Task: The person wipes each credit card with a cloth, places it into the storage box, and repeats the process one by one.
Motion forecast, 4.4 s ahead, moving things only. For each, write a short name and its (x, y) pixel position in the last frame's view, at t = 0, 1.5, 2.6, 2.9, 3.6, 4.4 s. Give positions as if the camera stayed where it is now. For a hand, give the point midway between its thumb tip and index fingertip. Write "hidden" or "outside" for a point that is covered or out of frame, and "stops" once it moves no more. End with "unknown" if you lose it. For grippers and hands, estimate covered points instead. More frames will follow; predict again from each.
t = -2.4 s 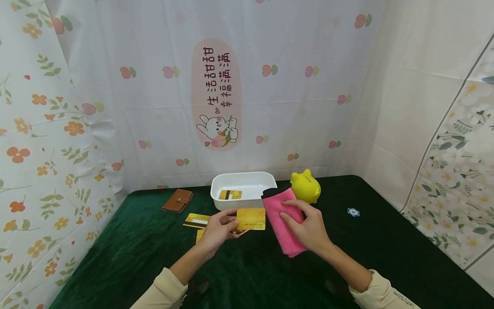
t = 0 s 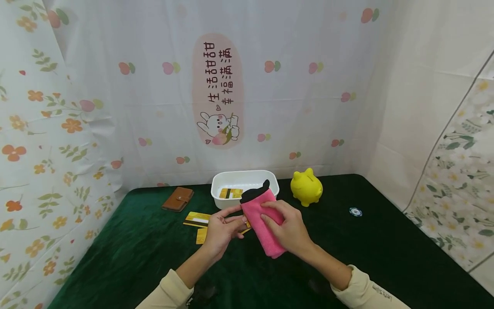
pink cloth with black edge: (264, 220) (270, 212) (278, 215) (279, 216) (277, 219) (275, 219)
yellow credit card: hidden (246, 211) (242, 203) (238, 199) (231, 188) (235, 193)
left hand: (247, 213) (239, 210) (231, 205) (227, 200) (221, 186) (221, 183)
right hand: (264, 213) (270, 205) (277, 203) (279, 204) (277, 207) (275, 208)

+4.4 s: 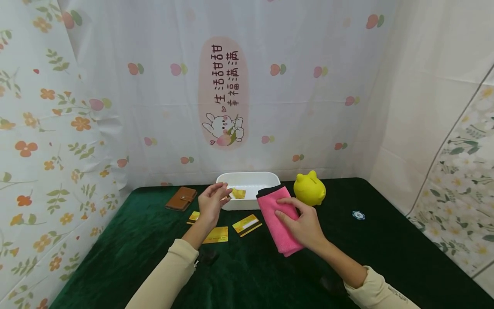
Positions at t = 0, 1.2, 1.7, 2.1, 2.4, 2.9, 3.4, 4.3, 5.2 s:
yellow credit card: (247, 225) (247, 225) (248, 225) (248, 224) (248, 225) (248, 225) (254, 226) (254, 213) (254, 215)
left hand: (226, 184) (246, 223) (245, 228) (244, 229) (243, 229) (244, 232) (248, 229) (252, 215) (257, 215)

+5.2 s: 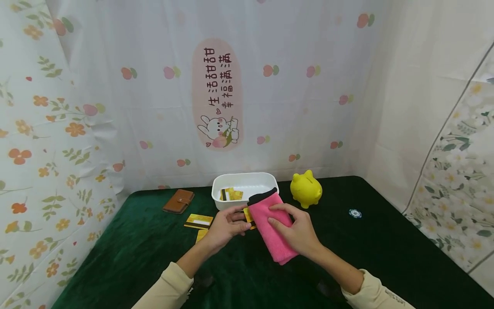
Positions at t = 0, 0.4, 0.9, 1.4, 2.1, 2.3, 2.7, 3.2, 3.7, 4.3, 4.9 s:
pink cloth with black edge: (272, 225) (267, 226) (269, 224) (273, 222) (276, 218) (277, 218) (279, 217) (282, 216) (287, 217) (287, 219) (284, 221)
yellow credit card: (248, 216) (248, 216) (249, 216) (250, 216) (254, 215) (253, 214) (254, 213) (253, 212) (254, 210) (257, 209) (251, 207)
left hand: (252, 216) (252, 215) (255, 216) (253, 213) (252, 213) (252, 213) (250, 213) (247, 212) (245, 211) stops
right hand: (272, 216) (268, 217) (269, 217) (272, 214) (277, 210) (277, 209) (279, 208) (281, 206) (285, 205) (284, 207) (282, 209)

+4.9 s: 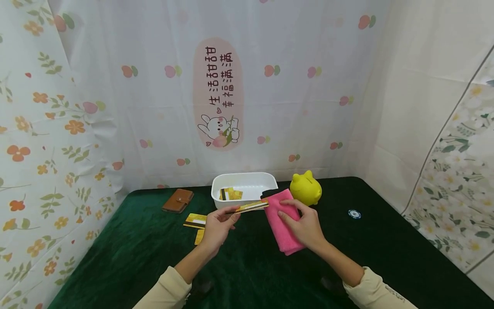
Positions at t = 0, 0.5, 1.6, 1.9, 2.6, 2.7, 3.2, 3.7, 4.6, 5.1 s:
pink cloth with black edge: (284, 221) (282, 222) (287, 219) (283, 221) (266, 222) (264, 221) (256, 215) (251, 204) (249, 192) (248, 190)
yellow credit card: (252, 207) (254, 218) (255, 216) (253, 215) (245, 214) (243, 214) hidden hidden hidden hidden
left hand: (242, 211) (243, 215) (244, 215) (243, 214) (243, 209) (242, 209) (240, 202) (236, 192) (236, 181) (234, 180)
right hand: (282, 208) (281, 210) (288, 207) (284, 210) (267, 211) (265, 211) (257, 205) (250, 194) (250, 182) (249, 182)

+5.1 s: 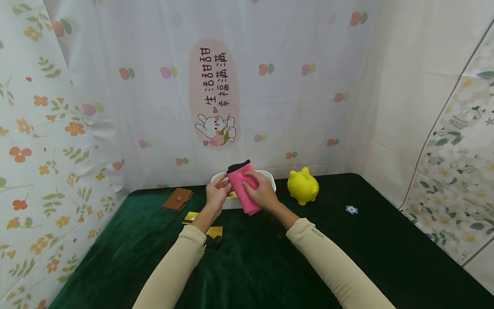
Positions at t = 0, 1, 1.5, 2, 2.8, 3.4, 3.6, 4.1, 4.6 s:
pink cloth with black edge: (245, 187) (255, 186) (269, 187) (276, 205) (283, 229) (282, 233) stops
left hand: (231, 178) (231, 181) (231, 182) (230, 182) (208, 222) (201, 235) stops
right hand: (245, 179) (256, 178) (271, 177) (279, 193) (285, 212) (281, 217) (280, 218) stops

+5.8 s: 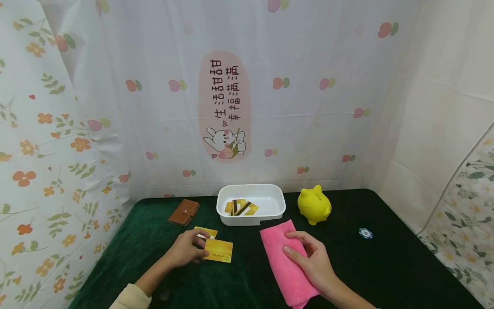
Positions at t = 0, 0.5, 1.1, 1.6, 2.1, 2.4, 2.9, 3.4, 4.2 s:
pink cloth with black edge: (287, 260) (281, 256) (280, 247) (278, 239) (277, 233) (276, 233) (274, 234) stops
yellow credit card: (218, 251) (227, 237) (242, 228) (249, 222) (252, 217) (251, 218) (251, 221) stops
left hand: (212, 247) (218, 234) (233, 225) (245, 219) (250, 213) (251, 213) (252, 216) stops
right hand: (288, 241) (280, 235) (280, 228) (278, 223) (279, 217) (278, 217) (275, 219) stops

